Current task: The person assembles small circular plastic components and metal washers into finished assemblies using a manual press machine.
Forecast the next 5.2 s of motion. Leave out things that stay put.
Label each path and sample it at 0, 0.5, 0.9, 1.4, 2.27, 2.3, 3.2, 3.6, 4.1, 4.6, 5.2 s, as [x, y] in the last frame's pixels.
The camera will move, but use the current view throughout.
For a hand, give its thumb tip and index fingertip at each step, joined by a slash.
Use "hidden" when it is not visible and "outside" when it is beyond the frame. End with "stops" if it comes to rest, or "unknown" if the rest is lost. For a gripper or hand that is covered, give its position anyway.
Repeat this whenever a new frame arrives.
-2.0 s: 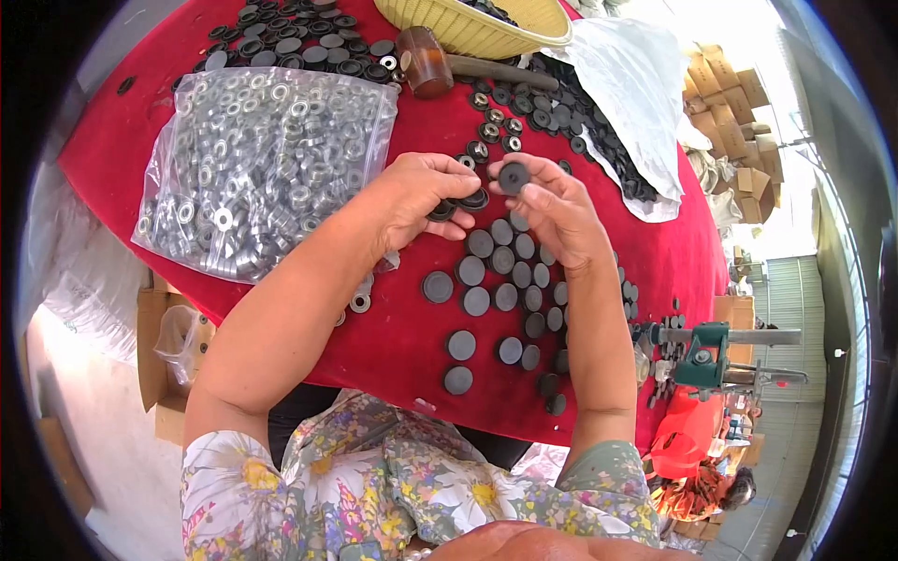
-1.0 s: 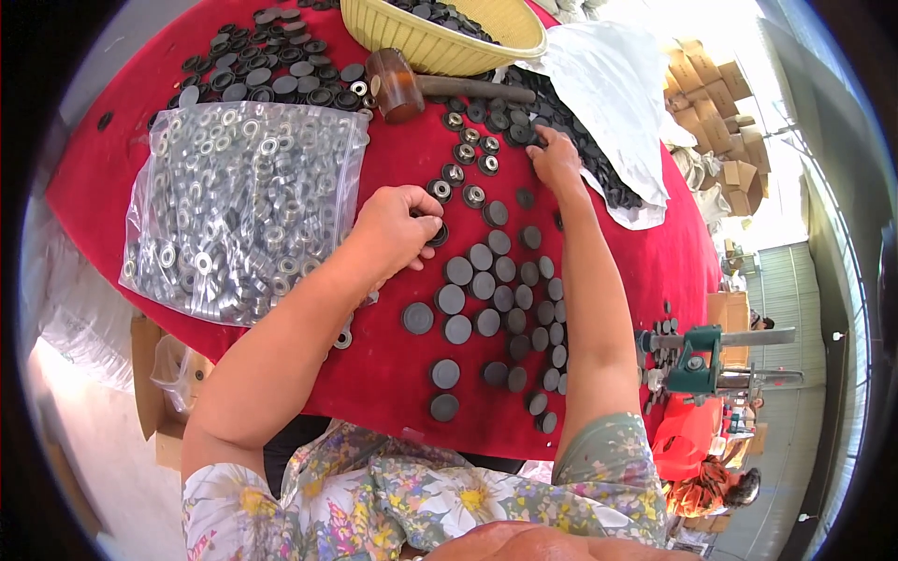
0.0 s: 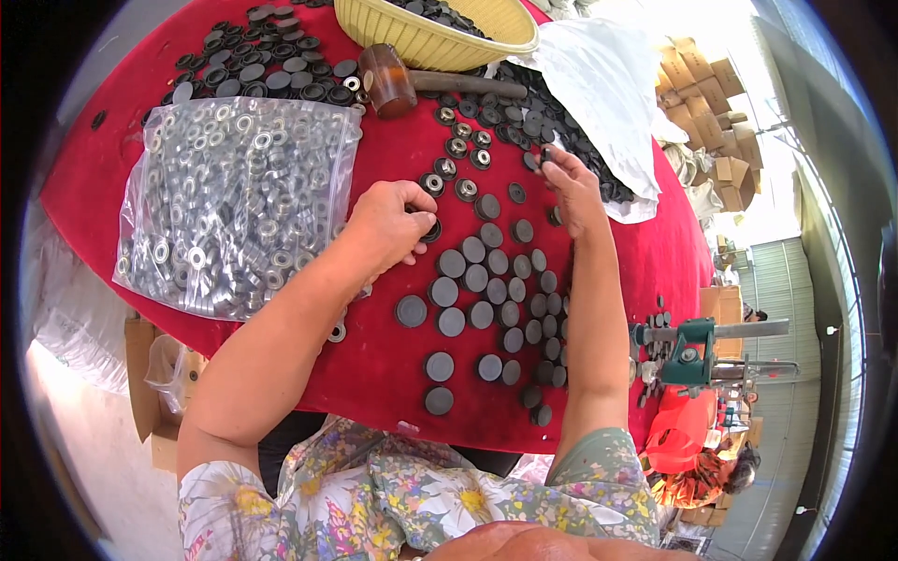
black plastic cap: hidden hidden hidden hidden hidden hidden [410, 92] [475, 175] [462, 190] stops
right hand: [544, 164]/[543, 149] [524, 147]/[527, 137] [531, 128]/[534, 120] [518, 121]/[521, 119] [503, 149]/[511, 134] [498, 142]/[506, 128] [415, 103]/[424, 88] [482, 179]/[487, 172] [471, 204]/[472, 199] [447, 126]/[458, 97] [433, 124]/[463, 106]

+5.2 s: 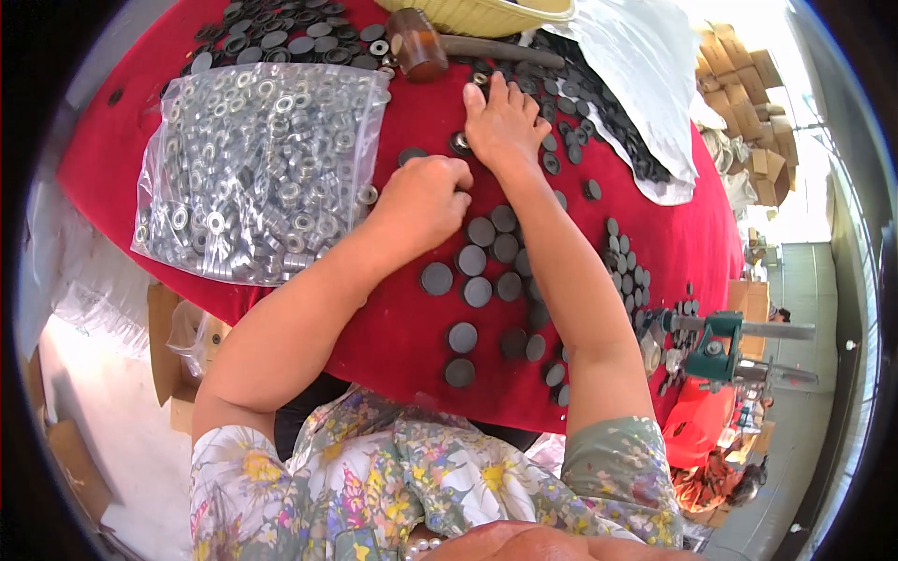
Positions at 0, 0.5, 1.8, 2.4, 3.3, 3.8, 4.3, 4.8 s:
handful of black plastic shells: hidden [459, 196] [448, 172] [389, 92] hidden hidden hidden hidden
black round disc assembly: hidden hidden hidden hidden [597, 325] [622, 332] [643, 337] [642, 328]
left hand: [461, 196]/[459, 182] [461, 188]/[459, 176] [442, 177]/[454, 168] [407, 98]/[401, 70] [591, 335]/[599, 323] [597, 344]/[606, 327] [635, 348]/[645, 327] [636, 342]/[651, 314]
right hand: [467, 91]/[499, 74] [496, 75]/[503, 68] [577, 342]/[562, 328] [564, 440]/[565, 429] [589, 415]/[594, 410] [583, 431]/[586, 424] [581, 443]/[584, 435] [596, 454]/[595, 446]

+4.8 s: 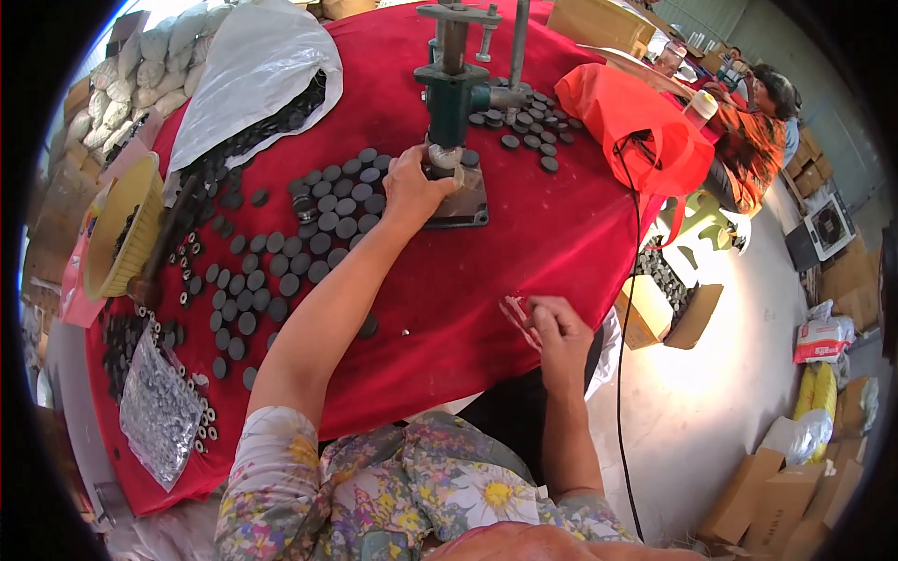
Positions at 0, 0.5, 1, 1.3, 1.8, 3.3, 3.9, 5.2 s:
press lever with red knob: [519, 39] [519, 39] [513, 33] [512, 54] [531, 86] [530, 123] stops
black round disc assembly: hidden hidden hidden hidden hidden hidden [383, 245] [418, 183]
left hand: [450, 183]/[429, 153] [458, 197]/[442, 172] [460, 192]/[444, 164] [455, 195]/[439, 167] [455, 189]/[440, 166] [404, 196]/[404, 183] [384, 257]/[383, 232] [426, 198]/[415, 172]
right hand: [541, 305]/[533, 298] outside outside outside [642, 57]/[595, 49] [618, 172]/[576, 145] [621, 176]/[584, 143] [595, 168]/[575, 139]

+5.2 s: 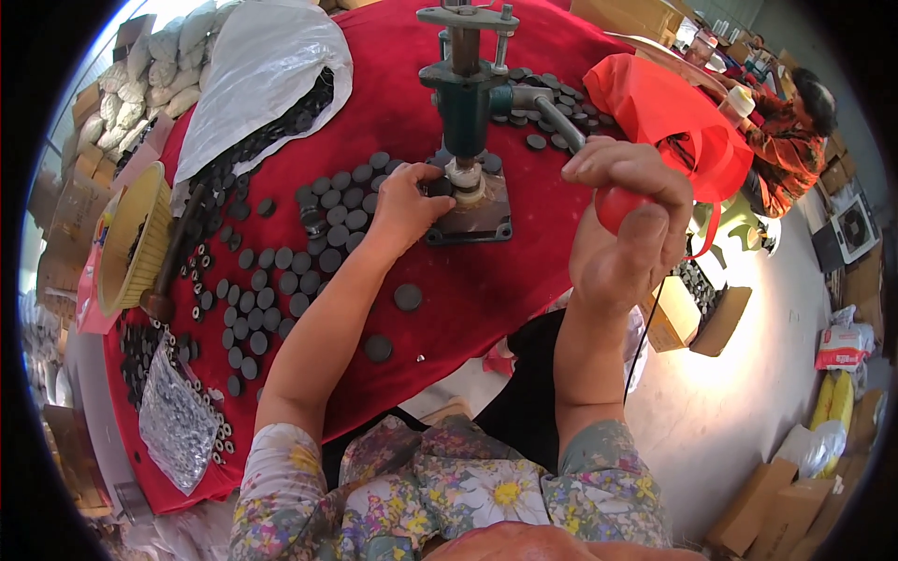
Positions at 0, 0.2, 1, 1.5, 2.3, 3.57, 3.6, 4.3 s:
press lever with red knob: [568, 133] [564, 95] [541, 51] [555, 178] [553, 62] [561, 85] [561, 79] [562, 60]
black round disc assembly: [407, 296] [407, 296] [407, 296] [407, 296] [440, 198] hidden hidden hidden
left hand: [448, 203]/[437, 174] [449, 203]/[435, 175] [469, 193]/[450, 158] [419, 185]/[414, 153] [446, 210]/[432, 179] [405, 234]/[396, 206] [402, 234]/[391, 207] [414, 232]/[404, 205]
right hand: [646, 210]/[621, 165] [665, 51]/[617, 36] outside [589, 255]/[576, 257] outside [654, 43]/[611, 47] [641, 9]/[600, 16] outside

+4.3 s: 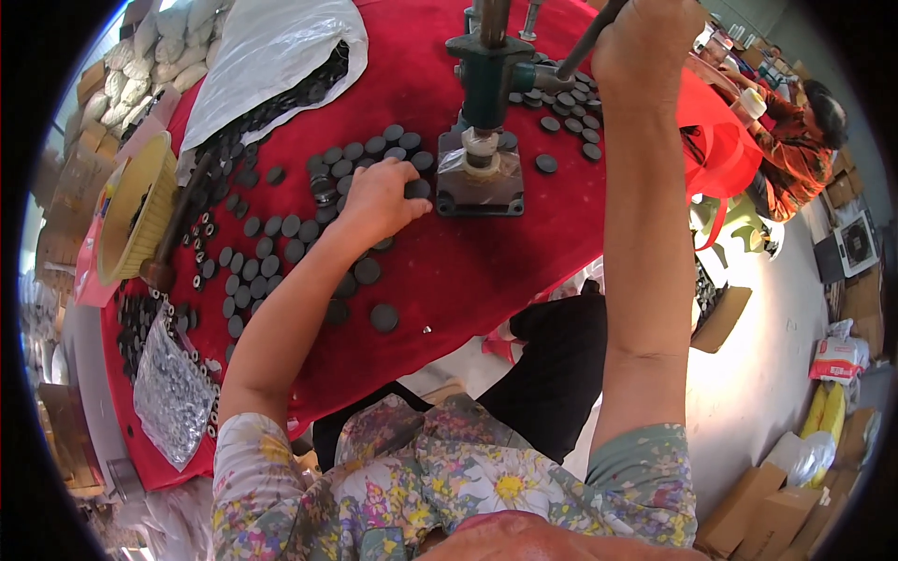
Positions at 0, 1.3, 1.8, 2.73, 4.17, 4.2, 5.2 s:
press lever with red knob: [586, 42] [588, 116] [587, 61] [580, 146] [586, 107] [583, 105] [582, 34]
left hand: [422, 207]/[413, 180] [411, 178]/[400, 155] [432, 171]/[419, 147] [414, 170]/[403, 146] [425, 173]/[419, 137] [432, 173]/[425, 135] [475, 173]/[456, 127]
right hand: outside [638, 185]/[619, 154] [691, 3]/[632, 7] [599, 251]/[591, 213] [671, 183]/[638, 119] [669, 183]/[640, 120] outside

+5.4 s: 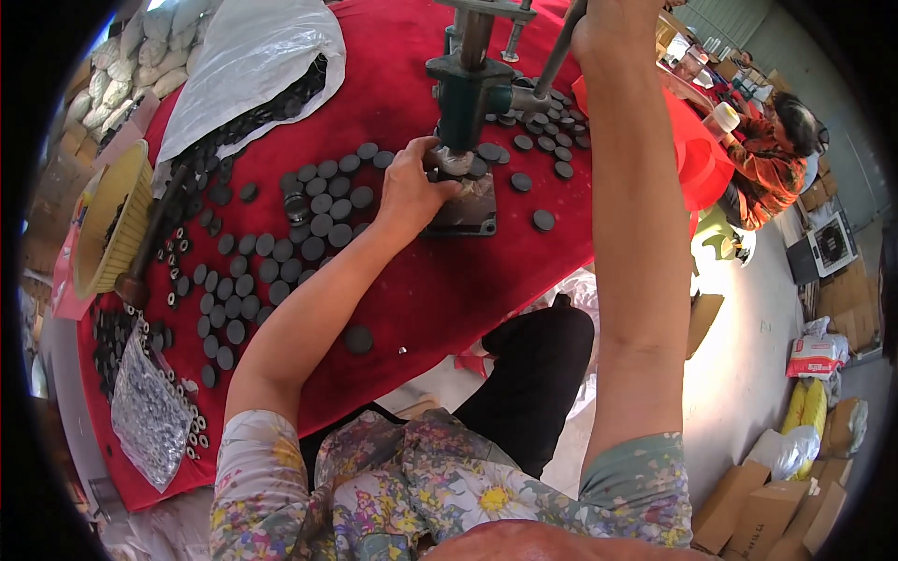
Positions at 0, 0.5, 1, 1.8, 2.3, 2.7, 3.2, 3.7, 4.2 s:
press lever with red knob: [558, 53] [555, 128] [557, 112] [570, 70] [568, 67] [567, 71] [550, 145] [554, 47] [548, 33]
black round disc assembly: [358, 338] [358, 338] [358, 338] [393, 279] [432, 177] [449, 175] [439, 175] hidden hidden
left hand: [452, 186]/[434, 140] [458, 191]/[431, 135] [390, 279]/[397, 237] [396, 291]/[398, 260] [444, 187]/[429, 148] [459, 186]/[438, 135] [451, 188]/[429, 137] [422, 221]/[410, 170] [418, 276]/[421, 244]
right hand: outside [630, 223]/[601, 174] [634, 146]/[605, 124] outside/[621, 14] outside/[614, 5] [667, 3]/[617, 6] [579, 247]/[572, 210] outside [550, 85]/[567, 68]

